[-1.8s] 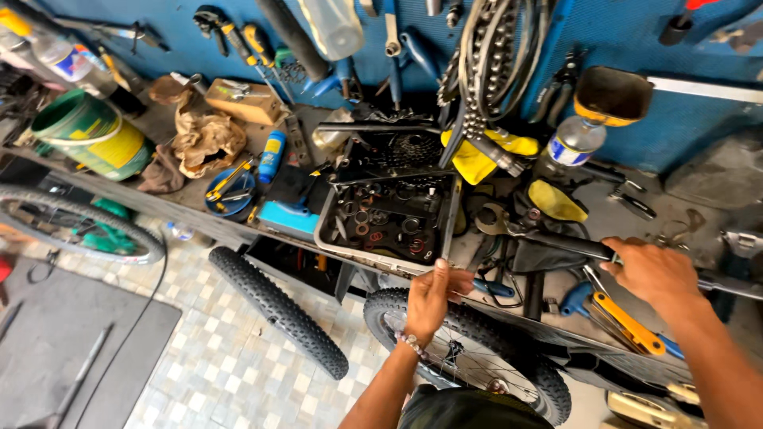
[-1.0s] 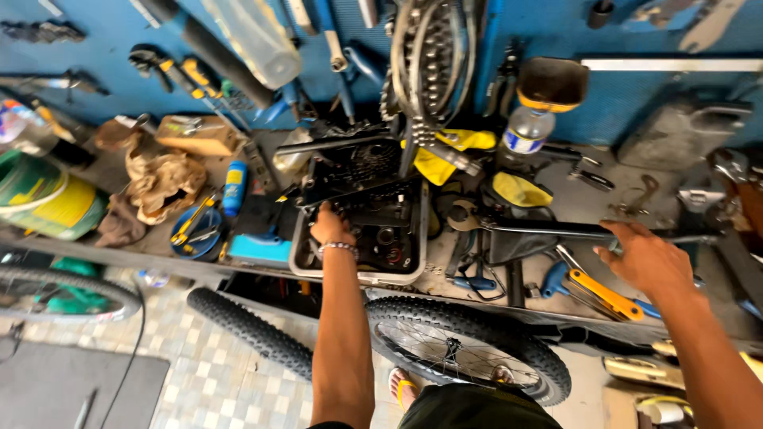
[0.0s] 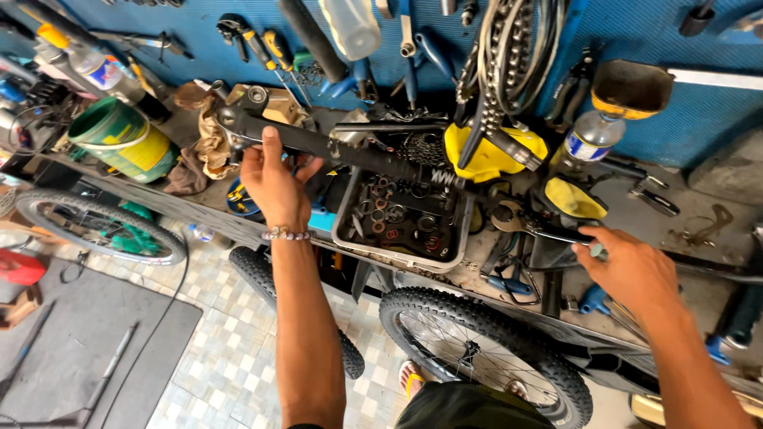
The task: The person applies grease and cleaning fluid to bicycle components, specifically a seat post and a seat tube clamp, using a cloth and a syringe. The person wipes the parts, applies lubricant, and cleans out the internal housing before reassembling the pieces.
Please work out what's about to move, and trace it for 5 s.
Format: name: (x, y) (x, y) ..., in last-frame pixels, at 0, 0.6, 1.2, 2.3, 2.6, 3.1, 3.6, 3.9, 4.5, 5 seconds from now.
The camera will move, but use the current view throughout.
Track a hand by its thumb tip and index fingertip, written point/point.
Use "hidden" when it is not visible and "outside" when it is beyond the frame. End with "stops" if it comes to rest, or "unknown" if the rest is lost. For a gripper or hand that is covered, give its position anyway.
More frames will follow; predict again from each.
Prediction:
black bicycle frame arm with pivot link: (339, 151) (345, 341) (340, 370) (356, 370) (358, 365) (355, 365) (307, 363) (315, 367) (323, 369) (318, 363)
blue grease syringe: (597, 250) (527, 242) (454, 316) (447, 324) (432, 338) (446, 313) (445, 231) (411, 226) (414, 232) (405, 259)
left hand: (268, 134)/(280, 147) (345, 266)/(351, 267) (345, 307)/(347, 296) (361, 311)/(364, 303) (362, 308)/(365, 300) (357, 307)/(365, 299) (284, 296)/(302, 300) (298, 296)/(312, 296) (311, 293)/(322, 297) (309, 291)/(320, 294)
right hand: (577, 251)/(584, 233) (515, 236)/(485, 235) (537, 315)/(483, 297) (511, 329)/(471, 328) (498, 352)/(452, 350) (513, 313)/(470, 316) (422, 240)/(416, 225) (405, 234)/(405, 227) (416, 238)/(413, 231) (374, 264)/(372, 250)

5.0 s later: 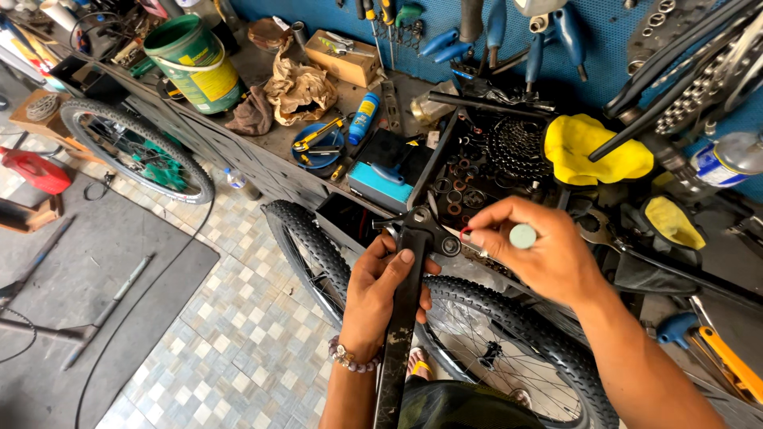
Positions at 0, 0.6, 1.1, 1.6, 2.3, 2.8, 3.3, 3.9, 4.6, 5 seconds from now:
black bicycle frame arm with pivot link: (401, 324) (406, 328) (406, 329) (412, 326) (418, 328) (413, 330) (420, 344) (414, 341) (417, 339) (416, 335)
blue grease syringe: (513, 240) (496, 258) (495, 274) (494, 273) (489, 270) (528, 245) (526, 244) (528, 243) (509, 240) (513, 237)
small red bearing seal: (466, 231) (455, 250) (454, 251) (458, 250) (464, 250) (467, 250) (477, 256) (472, 253) (471, 250) (468, 248)
left hand: (407, 249)/(412, 255) (413, 255)/(415, 259) (416, 258)/(417, 260) (435, 264)/(422, 259) (445, 263)/(433, 257) (433, 267)/(422, 261) (448, 283)/(427, 280) (441, 279)/(426, 271) stops
right hand: (477, 237)/(476, 222) (464, 256)/(465, 238) (466, 266)/(464, 248) (472, 265)/(469, 246) (475, 261)/(477, 249) (490, 253)/(475, 229) (491, 261)/(475, 242) (487, 261)/(471, 239) (472, 262)/(469, 244) (469, 259)/(466, 239)

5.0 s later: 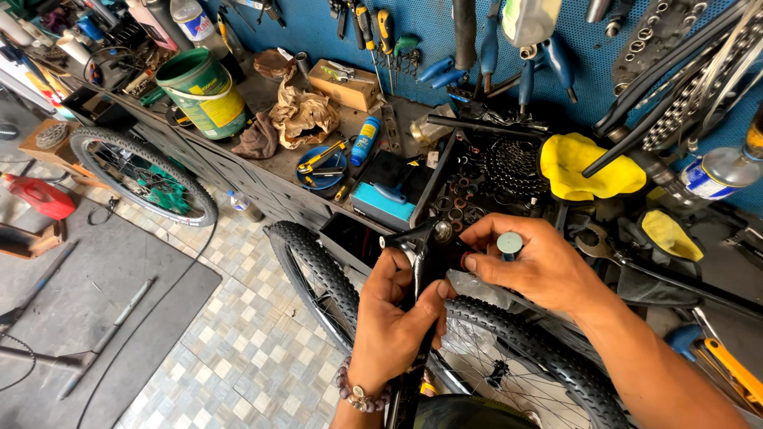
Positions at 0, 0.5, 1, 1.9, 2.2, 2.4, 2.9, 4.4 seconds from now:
black bicycle frame arm with pivot link: (418, 343) (415, 340) (405, 332) (406, 322) (414, 320) (415, 314) (411, 314) (418, 301)
blue grease syringe: (509, 247) (501, 249) (506, 295) (515, 282) (512, 281) (515, 284) (535, 276) (520, 282)
small red bearing seal: (466, 259) (461, 253) (449, 248) (452, 239) (458, 241) (458, 237) (456, 237) hidden
left hand: (441, 285)/(423, 281) (436, 280)/(419, 274) (421, 270)/(408, 264) (422, 259)/(410, 253) (429, 260)/(420, 252) (429, 256)/(418, 250) (422, 254)/(413, 251) (458, 273)/(441, 243)
right hand: (468, 269)/(464, 250) (464, 263)/(457, 239) (469, 283)/(460, 249) (493, 267)/(459, 249) (491, 270)/(458, 242) (493, 274)/(459, 246) (504, 262)/(482, 237) (487, 271)/(471, 245)

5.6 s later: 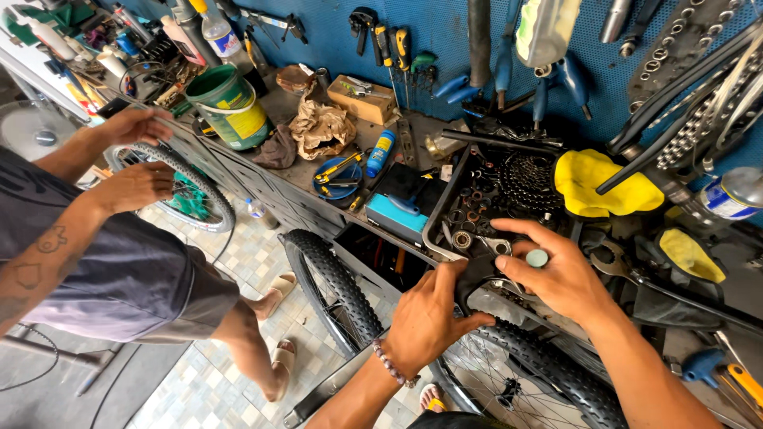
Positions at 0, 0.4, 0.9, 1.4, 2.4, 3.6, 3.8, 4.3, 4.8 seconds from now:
black bicycle frame arm with pivot link: (399, 340) (420, 352) (442, 354) (458, 357) (464, 361) (415, 339) (411, 338) (415, 351) (410, 358)
blue grease syringe: (535, 261) (529, 255) (600, 265) (557, 265) (547, 270) (689, 251) (641, 268) (521, 221) (521, 220)
left hand: (494, 325)/(460, 260) (473, 310)/(477, 292) (479, 304)/(496, 292) (496, 311)/(509, 301) (512, 315)/(524, 305) (433, 295)/(453, 285) (425, 292)/(445, 284) (429, 310)/(446, 302) (424, 314)/(439, 305)
right hand: (499, 264)/(494, 226) (492, 259)/(487, 232) (746, 253)/(617, 245) (614, 249)/(572, 250) (599, 259)/(565, 260) (658, 270)/(681, 217) (629, 284)/(640, 253) (523, 231)/(520, 215) (489, 243)/(491, 237)

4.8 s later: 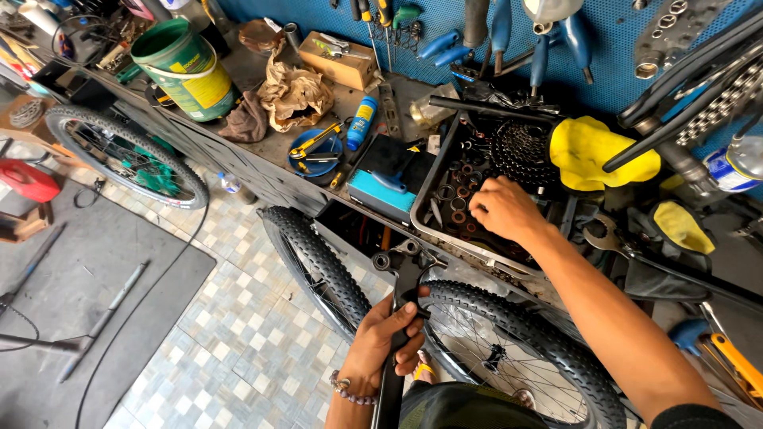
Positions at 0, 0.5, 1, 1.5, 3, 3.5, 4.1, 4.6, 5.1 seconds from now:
black bicycle frame arm with pivot link: (397, 350) (405, 349) (419, 353) (419, 356) (420, 358) (418, 357) (421, 362) stops
small red bearing seal: hidden hidden (423, 251) (419, 252) (427, 254) (422, 250) (431, 256) (437, 261) (442, 259)
left hand: (410, 303)/(426, 291) (424, 301)/(439, 289) (448, 302)/(452, 293) (449, 300)/(448, 295) (458, 306)/(449, 287) (455, 304)/(449, 287) (459, 309)/(452, 283) stops
right hand: (475, 215)/(477, 208) (468, 212)/(473, 206) (431, 257)/(435, 251) (433, 267)/(426, 253) (437, 264)/(438, 251) (433, 259)/(432, 246) (444, 265)/(427, 238) (449, 266)/(431, 248) (450, 262)/(430, 251)

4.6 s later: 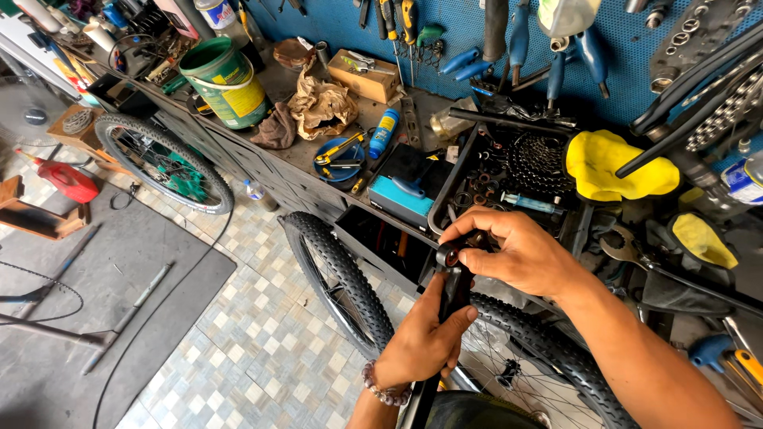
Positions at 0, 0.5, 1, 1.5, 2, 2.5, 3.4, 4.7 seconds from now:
black bicycle frame arm with pivot link: (434, 357) (434, 357) (432, 351) (432, 349) (432, 349) (431, 350) (427, 351) (425, 345)
small red bearing seal: (452, 256) (457, 255) (442, 248) (444, 247) (449, 251) (439, 244) hidden hidden
left hand: (475, 309)/(465, 281) (475, 308)/(464, 279) (471, 303)/(472, 283) (469, 298)/(468, 279) (472, 301)/(455, 268) (469, 297)/(466, 278) (465, 297)/(464, 277) (458, 290)/(459, 284)
right hand: (463, 261)/(446, 245) (464, 259)/(446, 248) (454, 252)/(433, 238) (452, 253)/(436, 236) (455, 255)/(440, 242) (444, 252)/(435, 233) (438, 247)/(428, 238) (456, 271)/(428, 245)

